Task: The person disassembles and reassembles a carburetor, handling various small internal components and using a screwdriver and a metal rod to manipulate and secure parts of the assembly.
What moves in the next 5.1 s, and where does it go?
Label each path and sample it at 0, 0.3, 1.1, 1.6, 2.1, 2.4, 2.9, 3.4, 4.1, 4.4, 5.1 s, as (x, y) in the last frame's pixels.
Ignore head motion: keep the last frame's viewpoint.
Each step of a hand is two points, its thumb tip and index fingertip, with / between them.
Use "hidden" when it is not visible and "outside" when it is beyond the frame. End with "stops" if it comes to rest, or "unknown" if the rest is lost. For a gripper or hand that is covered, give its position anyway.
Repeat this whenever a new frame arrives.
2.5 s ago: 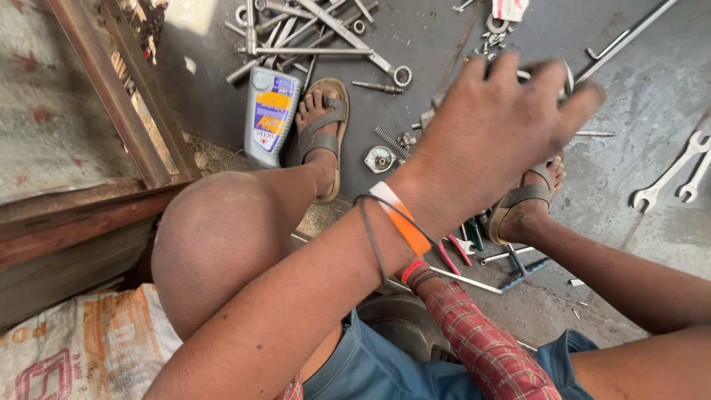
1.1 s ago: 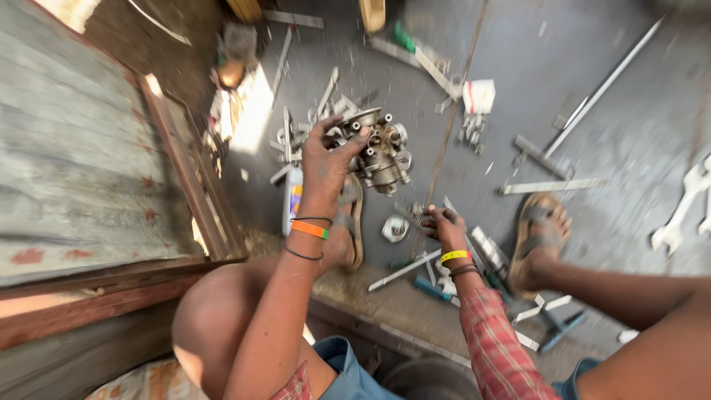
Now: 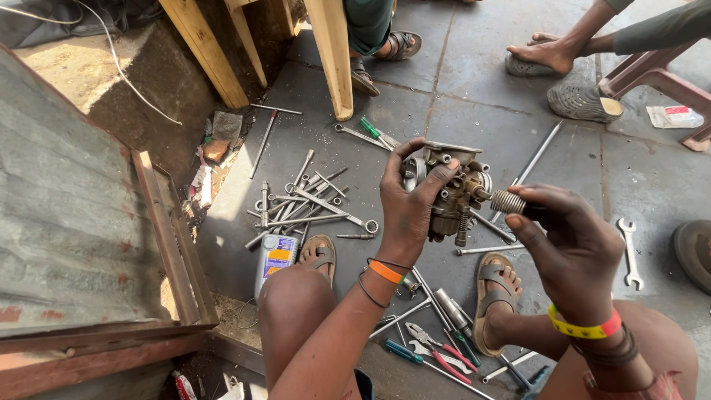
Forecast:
metal carburetor body: (449, 193) (452, 190) (456, 210) (447, 241) (444, 247) (453, 228) (457, 220) (444, 228) (450, 199) (450, 192) (456, 192)
short wide coil spring: (508, 202) (491, 198) (482, 215) (469, 229) (470, 247) (479, 251) (490, 248) (471, 240) (483, 203) (484, 194) (493, 192)
left hand: (451, 165)/(429, 142) (461, 168)/(434, 141) (464, 182)/(465, 176) (460, 204)/(471, 226) (463, 214)/(465, 221) (469, 215)/(449, 191) (474, 210)/(452, 182) (462, 203)/(464, 198) (458, 182)/(430, 153) (454, 185)/(427, 144) (430, 177)/(431, 179)
right hand: (510, 220)/(523, 192) (496, 218)/(501, 197) (492, 233)/(482, 208) (476, 245)/(472, 226) (483, 263)/(466, 239) (504, 252)/(481, 240) (511, 248)/(505, 215) (482, 254)/(474, 224) (491, 222)/(498, 196) (487, 215)/(498, 187) (497, 211)/(504, 181)

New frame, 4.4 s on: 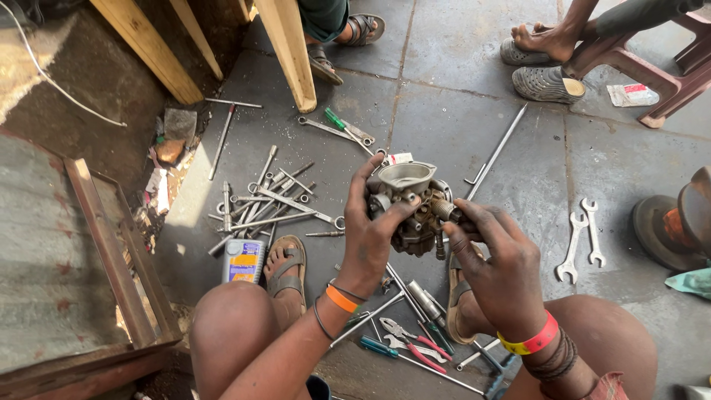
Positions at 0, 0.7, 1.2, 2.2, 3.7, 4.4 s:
metal carburetor body: (408, 208) (414, 207) (413, 213) (409, 210) (399, 222) (426, 222)
short wide coil spring: (443, 209) (451, 208) (443, 231) (420, 246) (392, 248) (431, 249)
left hand: (409, 202)/(384, 157) (385, 193)/(389, 194) (384, 214)/(369, 190) (366, 217)/(353, 159) (351, 190)/(385, 166) (416, 253)/(402, 192)
right hand: (447, 231)/(457, 202) (456, 227)/(460, 196) (444, 251)/(459, 226) (412, 258)/(438, 238) (425, 252)/(460, 207) (456, 240)/(470, 213)

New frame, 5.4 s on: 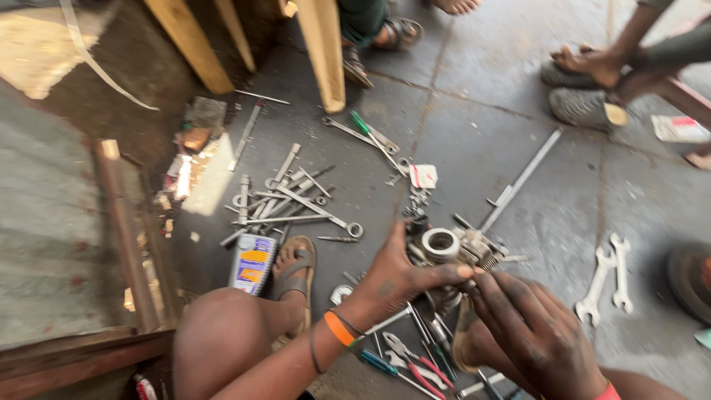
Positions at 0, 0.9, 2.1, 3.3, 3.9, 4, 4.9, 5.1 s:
metal carburetor body: (450, 256) (420, 270) (452, 255) (333, 335) (309, 353) (316, 348) (345, 336) (347, 335)
short wide coil spring: hidden (456, 270) hidden (384, 348) hidden hidden (373, 371) (373, 371)
left hand: (458, 271)/(434, 230) (438, 258)/(407, 236) (443, 265)/(429, 228) outside/(305, 334) outside/(272, 334) outside/(285, 329) (381, 379)/(315, 341) (381, 379)/(320, 340)
right hand: (483, 313)/(482, 285) (461, 287)/(477, 261) (484, 280)/(498, 260) (385, 354)/(385, 325) (371, 376)/(362, 353) (385, 370)/(368, 352) (383, 377)/(382, 352) (384, 375)/(383, 350)

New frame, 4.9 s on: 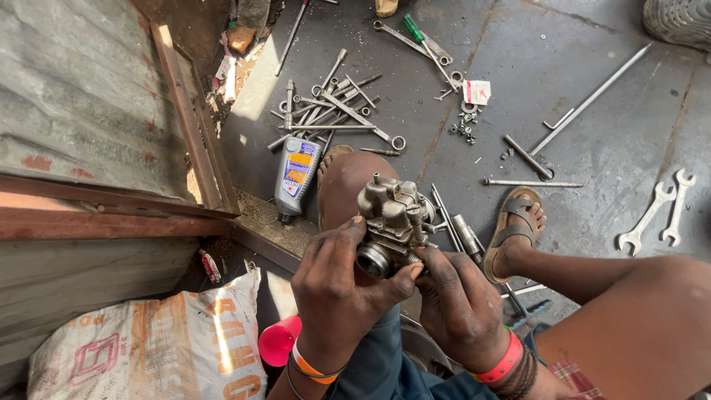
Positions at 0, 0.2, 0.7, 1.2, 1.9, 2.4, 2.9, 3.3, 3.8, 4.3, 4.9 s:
metal carburetor body: (391, 224) (394, 224) (388, 218) (368, 231) (359, 227) (348, 221) (350, 218) (340, 232) (327, 233) (338, 220) (320, 215)
short wide coil spring: (412, 261) (412, 262) (406, 258) (393, 261) (375, 264) (363, 260) (359, 258) (358, 256) (357, 255) (356, 254) (351, 248)
metal throttle pulley: hidden hidden hidden hidden hidden hidden hidden hidden hidden (450, 162) (427, 201)
left hand: (423, 267)/(359, 225) (423, 267)/(364, 226) (422, 264)/(338, 184) (400, 275)/(326, 205) (395, 275)/(319, 202) (382, 264)/(308, 199) (369, 248)/(302, 187) (367, 221)/(303, 171) (356, 227)/(294, 180) (361, 251)/(289, 197) (365, 257)/(284, 188)
right hand: (416, 271)/(424, 246) (416, 270)/(423, 246) (417, 263)/(417, 241) (396, 286)/(404, 254) (385, 271)/(389, 246) (376, 272)/(380, 244) (496, 205)/(487, 200) (391, 224)/(392, 217) (397, 172)/(393, 169) (459, 149)/(442, 147) (447, 200)/(426, 184)

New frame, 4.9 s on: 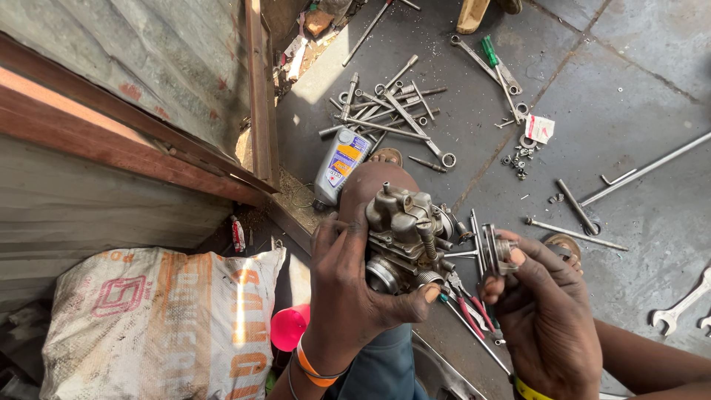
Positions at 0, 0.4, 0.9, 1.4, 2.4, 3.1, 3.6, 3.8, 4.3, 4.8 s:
metal carburetor body: (404, 239) (401, 234) (399, 238) (398, 239) (387, 236) (385, 234) (386, 232) (387, 231) (386, 234) (389, 239)
short wide coil spring: (429, 281) (423, 277) (405, 275) (407, 275) (402, 274) (403, 274) (405, 274) stops
metal throttle pulley: (497, 251) (484, 256) (446, 264) (468, 276) (430, 286) (451, 282) (447, 279) (433, 288) (427, 295) (425, 300)
left hand: (444, 295)/(370, 202) (437, 301)/(374, 202) (421, 284)/(369, 203) (420, 293)/(367, 202) (416, 288)/(355, 201) (413, 299)/(355, 200) (415, 297)/(355, 202) (416, 299)/(355, 203) (419, 303)/(363, 197) (418, 300)/(358, 202)
right hand: (520, 257)/(499, 234) (510, 262)/(502, 245) (475, 272)/(470, 257) (493, 273)/(489, 255) (413, 311)/(443, 252) (461, 300)/(457, 279) (448, 305)/(483, 261) (442, 308)/(455, 275) (453, 299)/(423, 280) (444, 298)/(441, 261)

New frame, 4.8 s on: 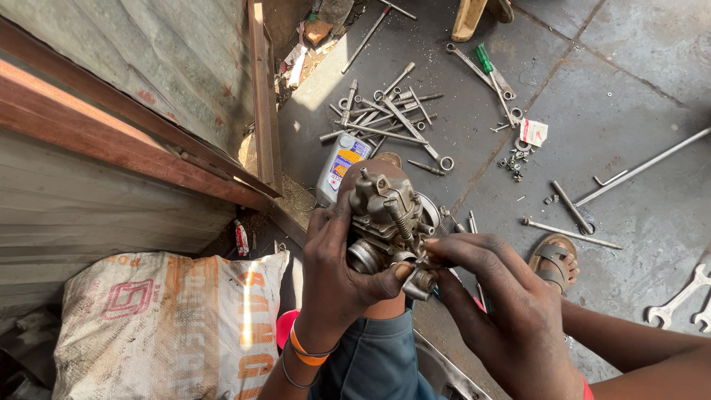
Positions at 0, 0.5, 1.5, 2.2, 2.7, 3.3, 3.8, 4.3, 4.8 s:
metal throttle pulley: (421, 281) (428, 280) (462, 268) (431, 275) (420, 282) (435, 281) (418, 278) (434, 298) (464, 301)
left hand: (415, 280)/(358, 187) (418, 283)/(362, 188) (418, 277)/(364, 187) (417, 273)/(358, 185) (418, 274)/(362, 186) (425, 275)/(368, 186) (423, 270)/(362, 185) (425, 282)/(355, 195) (426, 305)/(347, 188)
right hand: (440, 280)/(438, 243) (443, 276)/(443, 254) (475, 270)/(467, 244) (451, 291)/(450, 266) (431, 306)/(437, 276) (430, 304)/(464, 262) (410, 302)/(462, 248) (427, 316)/(507, 296) (459, 318)/(483, 273)

